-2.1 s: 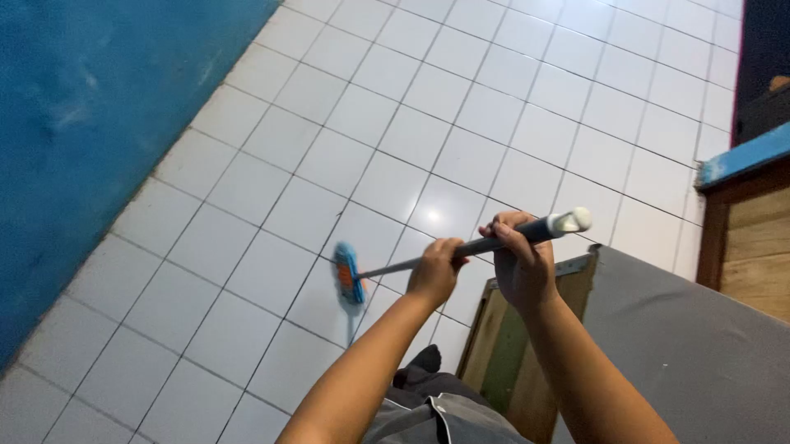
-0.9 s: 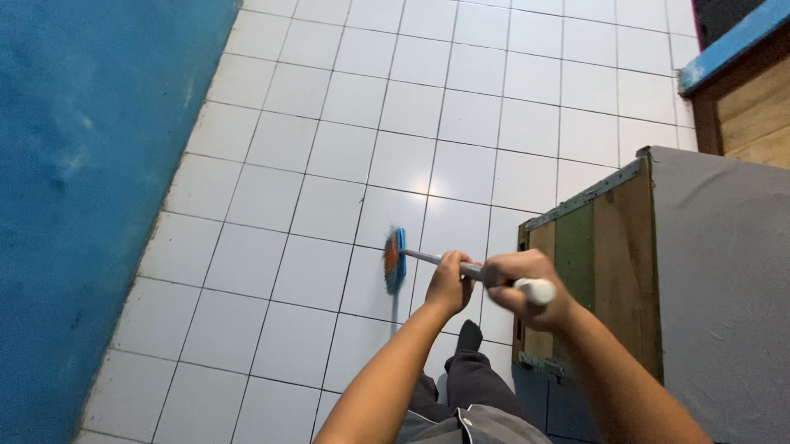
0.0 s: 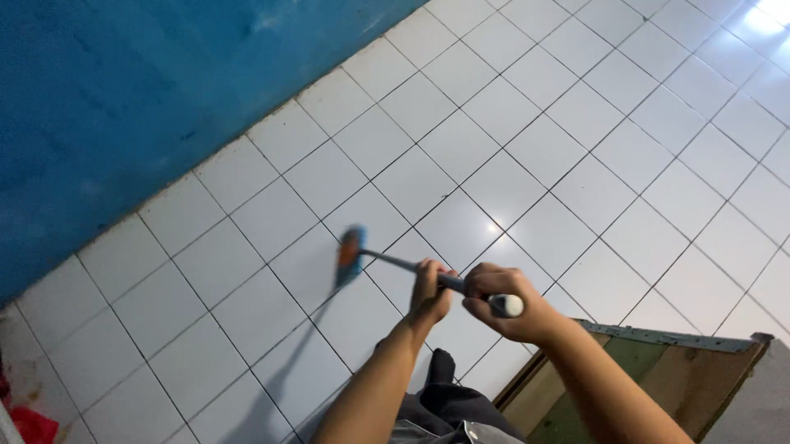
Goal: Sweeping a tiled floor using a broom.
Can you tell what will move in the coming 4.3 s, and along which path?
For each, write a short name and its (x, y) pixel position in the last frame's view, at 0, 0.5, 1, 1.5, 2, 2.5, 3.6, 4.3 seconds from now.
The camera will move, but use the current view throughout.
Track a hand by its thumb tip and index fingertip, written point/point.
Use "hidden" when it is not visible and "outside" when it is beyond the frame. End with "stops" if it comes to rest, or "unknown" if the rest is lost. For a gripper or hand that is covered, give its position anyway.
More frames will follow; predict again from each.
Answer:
broom with grey handle and blue-orange head: (410, 266) (421, 268) (365, 325) (388, 256) (251, 304) (278, 268) (140, 302) (102, 384)
left hand: (455, 273)/(443, 271) (480, 260)/(465, 263) (410, 299)/(404, 304) (439, 244)/(436, 245) (305, 290)/(293, 281) (330, 246)/(324, 249) (213, 272)/(213, 280) (175, 337)/(165, 339)
right hand: (466, 305)/(480, 311) (539, 295)/(558, 310) (452, 322)/(458, 322) (465, 282)/(482, 288) (329, 298)/(331, 303) (312, 268)/(314, 273) (149, 305)/(151, 311) (112, 357)/(110, 357)

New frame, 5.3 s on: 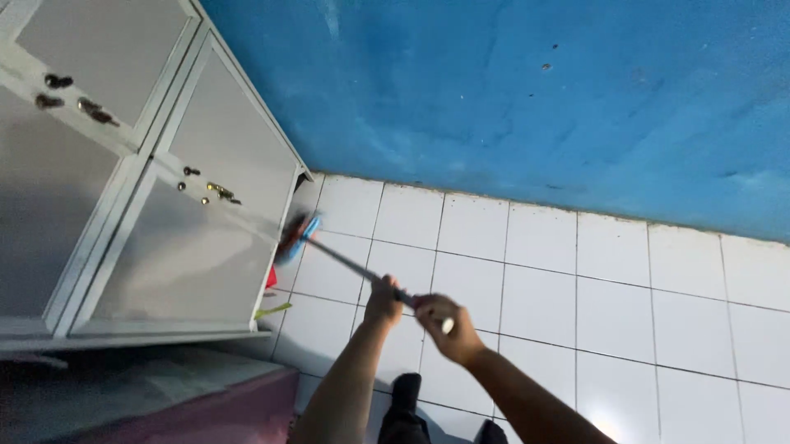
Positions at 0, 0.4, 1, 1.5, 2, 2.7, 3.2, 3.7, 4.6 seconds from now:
broom with grey handle and blue-orange head: (364, 273) (366, 268) (548, 326) (663, 405) (483, 317) (669, 362) (470, 317) (666, 404) (542, 348)
left hand: (405, 287)/(393, 283) (405, 284)/(395, 280) (575, 364)/(564, 350) outside (504, 336)/(497, 325) (695, 423)/(675, 405) (485, 336)/(480, 333) outside/(674, 441) (532, 370)/(537, 372)
right hand: (421, 313)/(418, 309) (416, 310)/(416, 309) (624, 404)/(622, 400) outside (588, 365)/(565, 367) outside (571, 361)/(560, 361) outside (633, 437)/(622, 441)

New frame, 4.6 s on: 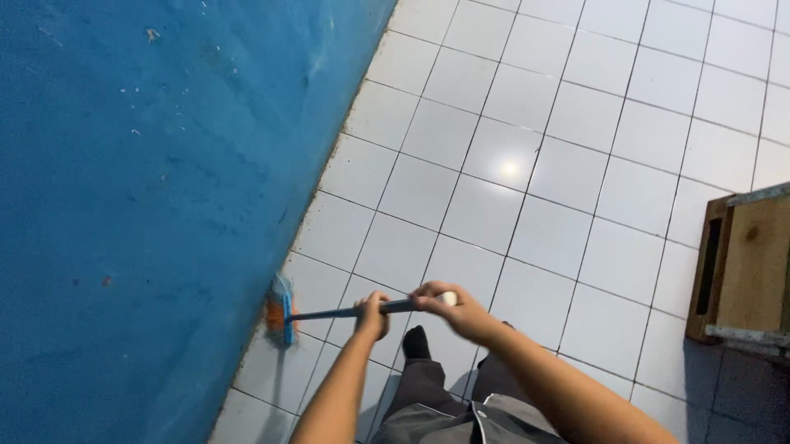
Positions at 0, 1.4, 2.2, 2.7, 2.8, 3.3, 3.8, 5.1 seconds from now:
broom with grey handle and blue-orange head: (348, 312) (402, 267) (493, 277) (519, 327) (563, 340) outside outside outside
left hand: (385, 304)/(388, 300) (435, 279)/(437, 278) (515, 308)/(517, 295) (541, 354)/(533, 348) (580, 371)/(572, 363) outside outside outside
right hand: (421, 304)/(424, 312) (481, 295)/(485, 307) (627, 356)/(609, 358) (637, 407)/(637, 428) (691, 443)/outside outside outside outside

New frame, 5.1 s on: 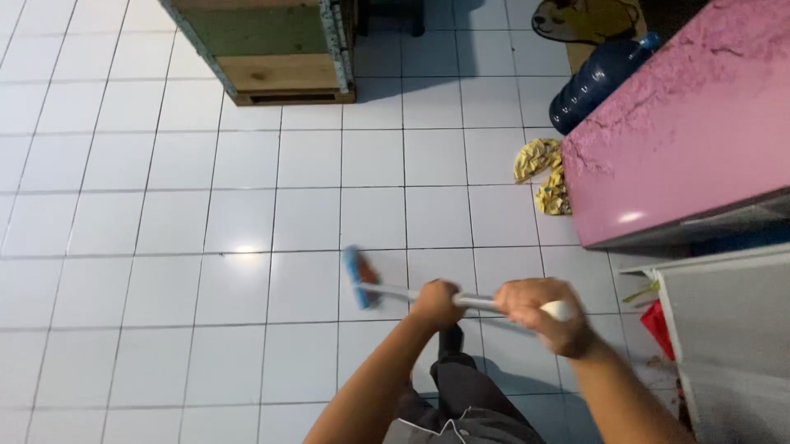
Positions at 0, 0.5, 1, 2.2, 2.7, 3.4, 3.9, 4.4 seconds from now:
broom with grey handle and blue-orange head: (407, 294) (426, 313) (670, 374) (695, 365) (559, 324) (545, 214) (472, 220) (529, 173)
left hand: (464, 304)/(458, 302) (483, 329)/(473, 331) (689, 434)/(674, 411) (729, 396)/(692, 385) (579, 335)/(562, 337) (591, 235)/(566, 242) (506, 255)/(503, 249) (559, 185)/(547, 189)
right hand: (519, 315)/(536, 324) (569, 369)/(580, 384) outside outside (705, 415)/(729, 433) (651, 284)/(674, 296) (585, 244)/(607, 248) (675, 145)/(686, 156)

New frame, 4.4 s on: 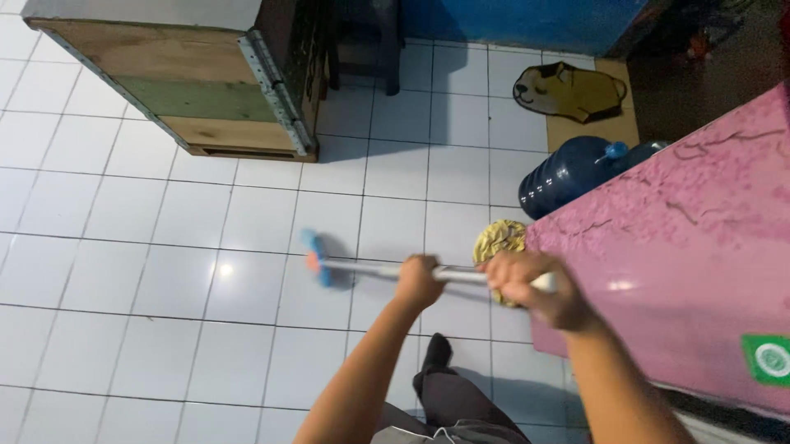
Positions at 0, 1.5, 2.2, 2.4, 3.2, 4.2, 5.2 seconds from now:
broom with grey handle and blue-orange head: (391, 270) (511, 186) (383, 257) (349, 276) (420, 150) (200, 289) (119, 384)
left hand: (450, 272)/(437, 274) (556, 194)/(547, 191) (429, 254)/(416, 253) (387, 266)/(384, 261) (425, 151)/(416, 157) (260, 238)/(255, 255) (195, 309)/(184, 323)
right hand: (508, 290)/(521, 302) (610, 192)/(623, 198) (458, 268)/(473, 266) (429, 267)/(446, 262) (432, 102)/(443, 121) (248, 218)/(269, 234) (148, 283)/(174, 275)

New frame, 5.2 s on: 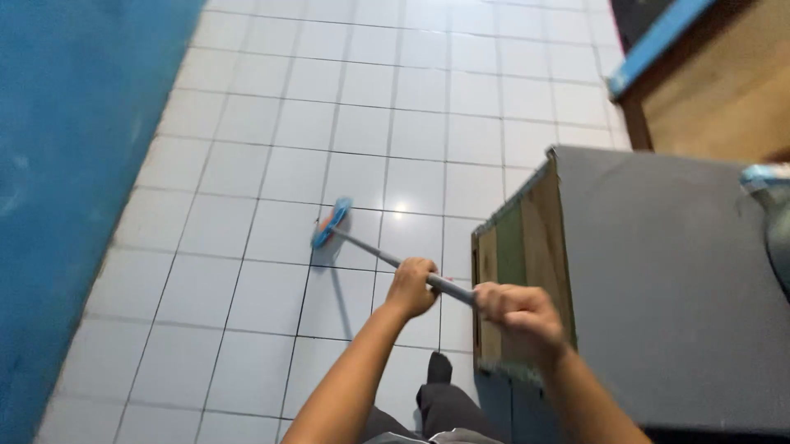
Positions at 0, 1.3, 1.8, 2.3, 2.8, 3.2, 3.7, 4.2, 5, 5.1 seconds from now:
broom with grey handle and blue-orange head: (391, 260) (404, 231) (293, 331) (287, 261) (239, 182) (209, 289) (189, 240) (125, 223) (65, 316) (54, 285)
left hand: (448, 285)/(434, 276) (412, 236)/(413, 234) (354, 309)/(341, 315) (349, 253)/(340, 253) (312, 185)/(306, 186) (269, 274)/(261, 272) (250, 223)/(248, 218) (205, 209)/(202, 206) (148, 274)/(144, 278) (138, 246)/(136, 252)
right hand: (514, 318)/(518, 329) (454, 319)/(466, 310) (366, 305)/(384, 308) (325, 268)/(349, 255) (282, 198)/(305, 189) (244, 250)/(253, 258) (217, 208)/(240, 207) (164, 220)/(179, 211) (77, 266)/(78, 263) (65, 253)/(72, 250)

